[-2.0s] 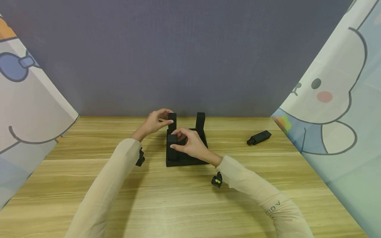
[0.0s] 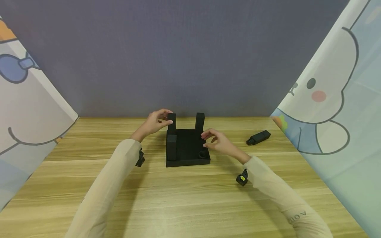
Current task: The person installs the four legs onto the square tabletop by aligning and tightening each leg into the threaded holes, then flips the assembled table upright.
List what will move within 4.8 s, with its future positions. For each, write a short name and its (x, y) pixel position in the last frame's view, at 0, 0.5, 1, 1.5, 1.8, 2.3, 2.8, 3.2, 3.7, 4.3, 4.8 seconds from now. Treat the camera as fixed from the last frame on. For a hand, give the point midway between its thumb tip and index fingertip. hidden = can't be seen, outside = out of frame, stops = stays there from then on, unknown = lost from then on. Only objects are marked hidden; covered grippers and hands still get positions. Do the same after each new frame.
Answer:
right hand: (202, 142) (216, 140) (231, 138) (246, 136) (253, 135) (261, 134) (264, 135) (265, 136) stops

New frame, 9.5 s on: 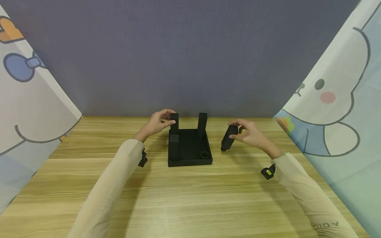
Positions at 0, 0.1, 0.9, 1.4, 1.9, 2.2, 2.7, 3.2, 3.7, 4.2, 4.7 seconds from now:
black square table leg: (230, 138) (228, 138) (214, 139) (209, 143) (207, 144) stops
right hand: (230, 132) (228, 133) (213, 134) (207, 138) stops

